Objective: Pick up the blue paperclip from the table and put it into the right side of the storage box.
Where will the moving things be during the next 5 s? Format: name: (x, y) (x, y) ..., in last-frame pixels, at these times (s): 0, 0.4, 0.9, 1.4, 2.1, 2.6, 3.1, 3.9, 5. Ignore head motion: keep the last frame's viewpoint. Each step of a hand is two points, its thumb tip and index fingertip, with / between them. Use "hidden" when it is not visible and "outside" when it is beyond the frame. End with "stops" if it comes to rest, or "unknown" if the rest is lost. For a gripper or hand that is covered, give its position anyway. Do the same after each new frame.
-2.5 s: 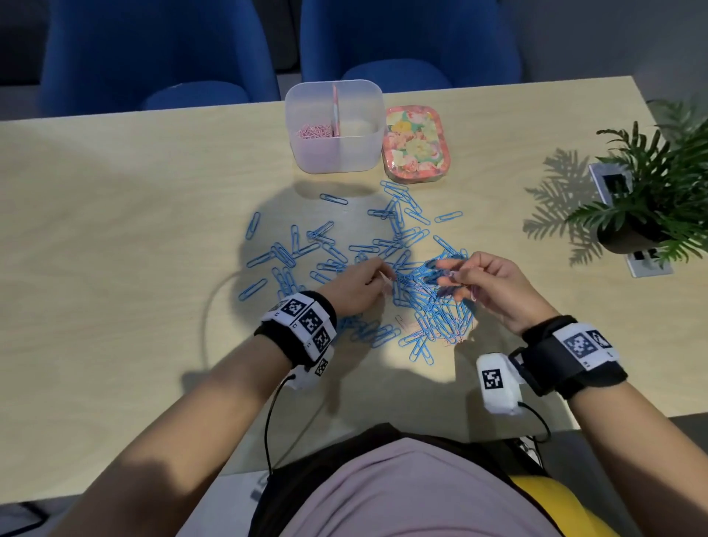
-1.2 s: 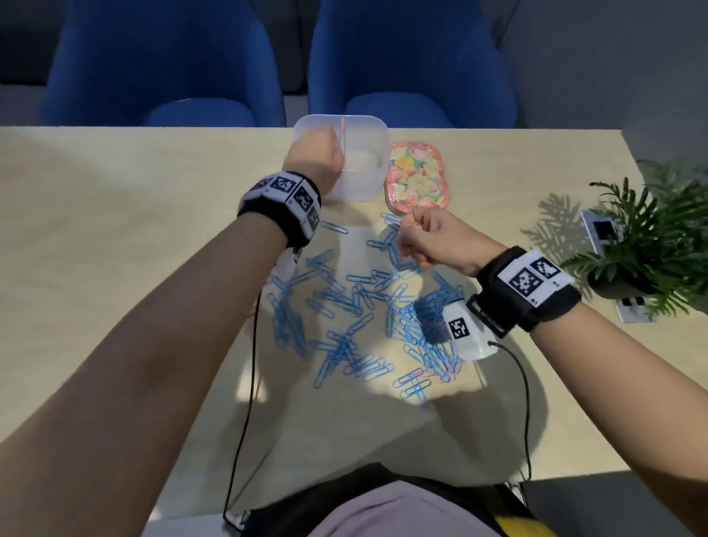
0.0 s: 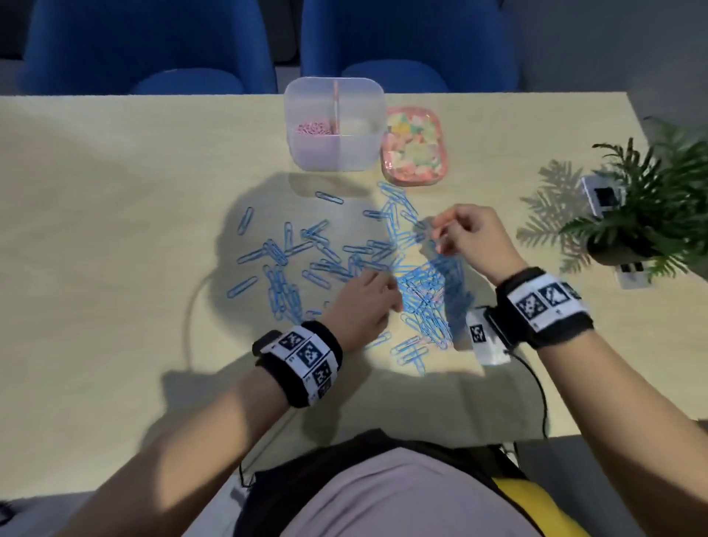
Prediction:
bunch of pink paperclips: hidden (442, 302) hidden hidden (486, 296) (484, 303) (482, 309) hidden hidden
left hand: (383, 317)/(391, 320) (408, 360)/(408, 344) (385, 316)/(385, 312) (398, 321)/(398, 316) (433, 329)/(430, 323) (427, 323)/(428, 315) (424, 322)/(421, 318) (451, 306)/(431, 321) (441, 311)/(431, 308)
right hand: (454, 227)/(437, 229) (425, 335)/(446, 328) (447, 341)/(445, 339) (451, 347)/(445, 341) (490, 301)/(474, 300) (434, 328)/(458, 337) (478, 309)/(489, 322) (459, 295)/(482, 313) (491, 311)/(496, 322)

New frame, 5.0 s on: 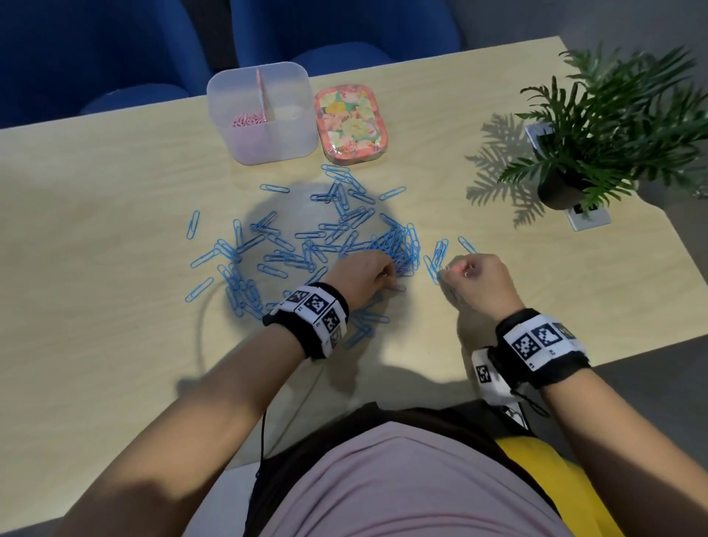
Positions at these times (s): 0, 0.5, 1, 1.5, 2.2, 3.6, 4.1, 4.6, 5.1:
bunch of pink paperclips: hidden (430, 255) (452, 229) hidden hidden hidden (452, 241) (437, 217) (423, 195)
left hand: (398, 281)/(389, 280) (369, 265)/(366, 261) (349, 240)/(346, 251) (354, 232)/(362, 245) (364, 266)/(361, 264) (342, 236)/(336, 246) (370, 229)/(378, 232) (347, 234)/(340, 232) (322, 229)/(321, 244)
right hand: (448, 273)/(453, 282) (410, 259)/(409, 258) (431, 235)/(427, 231) (401, 260)/(406, 260) (428, 244)/(422, 249) (372, 272)/(380, 273) (448, 234)/(432, 228) (404, 263)/(399, 260) (407, 207)/(413, 210)

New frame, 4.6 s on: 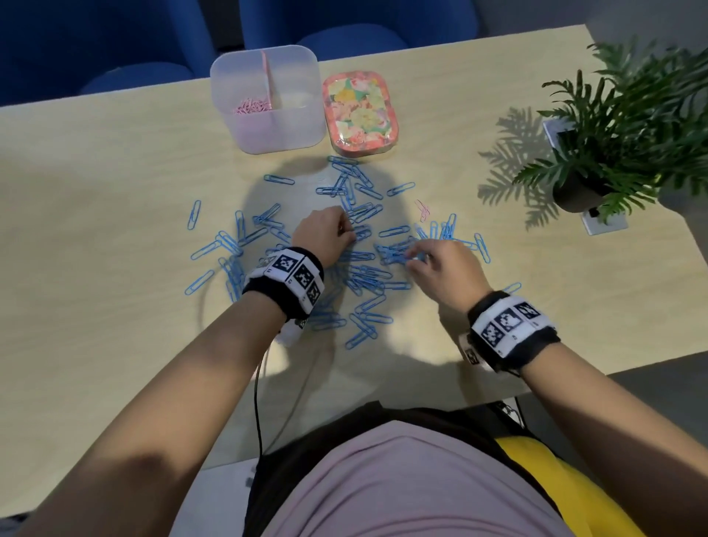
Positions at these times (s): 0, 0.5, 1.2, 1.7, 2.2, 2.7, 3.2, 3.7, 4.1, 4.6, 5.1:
bunch of pink paperclips: (446, 215) (433, 191) (373, 147) (245, 87) hidden hidden hidden hidden hidden hidden hidden
left hand: (353, 230)/(346, 228) (327, 224)/(326, 240) (241, 69)/(246, 66) (165, 168)/(166, 144) (208, 278)/(192, 253) (230, 247)/(215, 243) (335, 255)/(329, 243) (259, 143)/(262, 145) (231, 68)/(238, 74) (302, 233)/(300, 221) (318, 227)/(311, 195)
right hand: (410, 263)/(405, 259) (416, 203)/(422, 207) (371, 136)/(362, 130) (225, 33)/(215, 57) (374, 263)/(370, 255) (446, 378)/(430, 363) (360, 247)/(355, 245) (382, 217)/(372, 215) (374, 206)/(359, 206) (328, 227)/(313, 208) (396, 218)/(403, 216)

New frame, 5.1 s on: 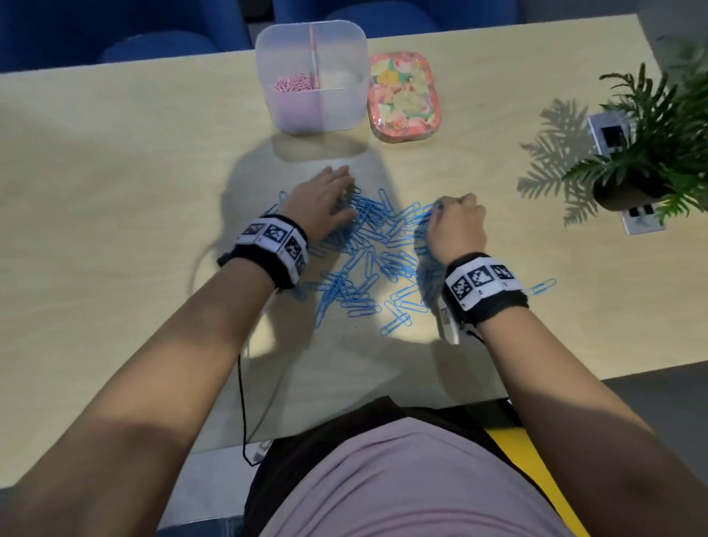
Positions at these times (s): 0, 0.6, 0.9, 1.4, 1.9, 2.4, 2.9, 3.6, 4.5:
bunch of blue paperclips: hidden (372, 194) (367, 88) hidden hidden hidden hidden hidden hidden
bunch of blue paperclips: hidden (343, 205) (335, 198) (329, 74) hidden hidden hidden hidden hidden
bunch of blue paperclips: hidden hidden hidden hidden hidden hidden hidden (387, 237) (338, 72)
left hand: (356, 212)/(349, 179) (339, 212)/(337, 207) (329, 207)/(334, 201) (315, 78)/(322, 69) (364, 146)/(355, 145) (378, 243)/(383, 234) (376, 275)/(371, 206) (361, 246)/(369, 232) (318, 110)/(321, 101)
right hand: (437, 207)/(441, 206) (374, 199)/(375, 205) (362, 94)/(366, 93) (349, 23)/(348, 38) (517, 236)/(508, 238) (432, 250)/(426, 246) (539, 282)/(554, 278) (398, 247)/(393, 240) (359, 34)/(361, 39)

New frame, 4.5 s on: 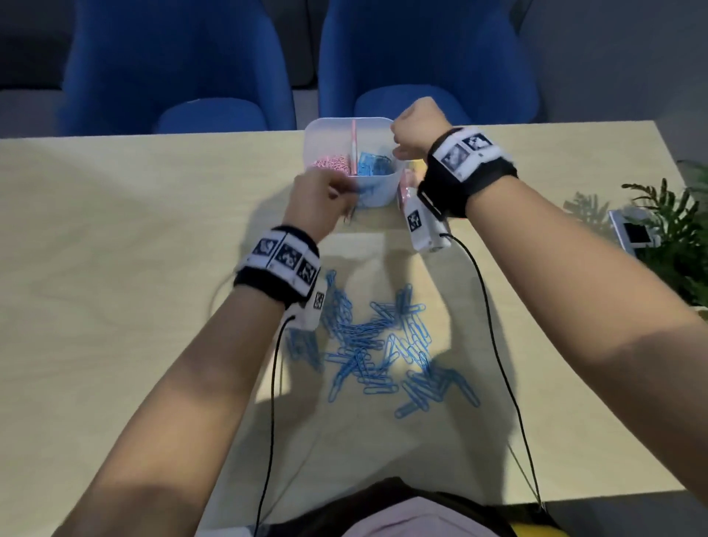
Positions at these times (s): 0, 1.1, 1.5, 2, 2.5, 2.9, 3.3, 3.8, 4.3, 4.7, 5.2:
bunch of blue paperclips: hidden (399, 329) (390, 331) (392, 317) (396, 130) hidden hidden hidden hidden hidden hidden
bunch of blue paperclips: hidden hidden hidden (379, 321) (374, 305) (379, 185) hidden hidden hidden hidden hidden
bunch of blue paperclips: hidden hidden hidden hidden hidden hidden hidden hidden (392, 323) (381, 321) (408, 245)
left hand: (355, 195)/(357, 187) (405, 367)/(397, 307) (380, 372)/(381, 308) (375, 324)/(373, 313) (367, 310)/(366, 300) (371, 202)/(367, 193) (390, 154)/(377, 160) (367, 390)/(365, 296) (378, 353)/(366, 291) (376, 339)/(372, 302) (368, 317)/(379, 292)
right hand: (397, 131)/(398, 137) (391, 356)/(405, 301) (389, 366)/(402, 302) (408, 317)/(405, 316) (388, 144)/(401, 145) (415, 140)/(402, 141) (481, 312)/(465, 309) (405, 419)/(439, 331) (401, 347)/(422, 300) (382, 327)/(381, 305) (408, 252)/(407, 245)

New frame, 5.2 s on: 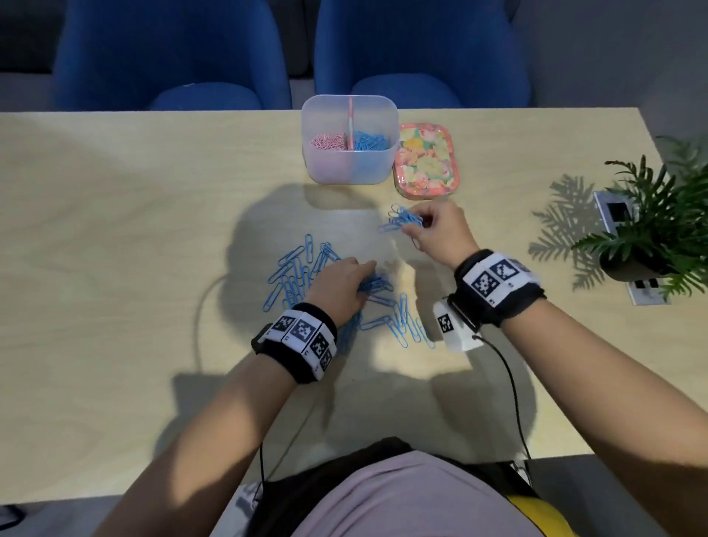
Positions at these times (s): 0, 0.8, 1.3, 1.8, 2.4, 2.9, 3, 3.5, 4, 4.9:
bunch of blue paperclips: (375, 285) (384, 165) (385, 140) hidden hidden hidden hidden hidden hidden hidden
bunch of blue paperclips: (407, 322) (407, 322) (407, 322) (401, 312) (398, 299) (405, 193) (390, 148) hidden hidden hidden
bunch of blue paperclips: hidden hidden hidden hidden hidden (373, 280) (374, 277) (375, 136) hidden hidden
left hand: (364, 288)/(375, 265) (379, 156)/(384, 154) (377, 128)/(381, 124) (383, 333)/(387, 279) (374, 286)/(381, 283) (370, 277)/(372, 273) (370, 273)/(372, 268) (369, 139)/(371, 136) (375, 103)/(369, 120) (292, 299)/(270, 269)
right hand: (402, 225)/(401, 219) (452, 195)/(436, 193) (425, 309)/(438, 310) (388, 332)/(406, 302) (410, 302)/(410, 300) (400, 189)/(409, 187) (385, 151)/(394, 148) (388, 110)/(383, 115) (407, 206)/(394, 210) (318, 254)/(341, 243)

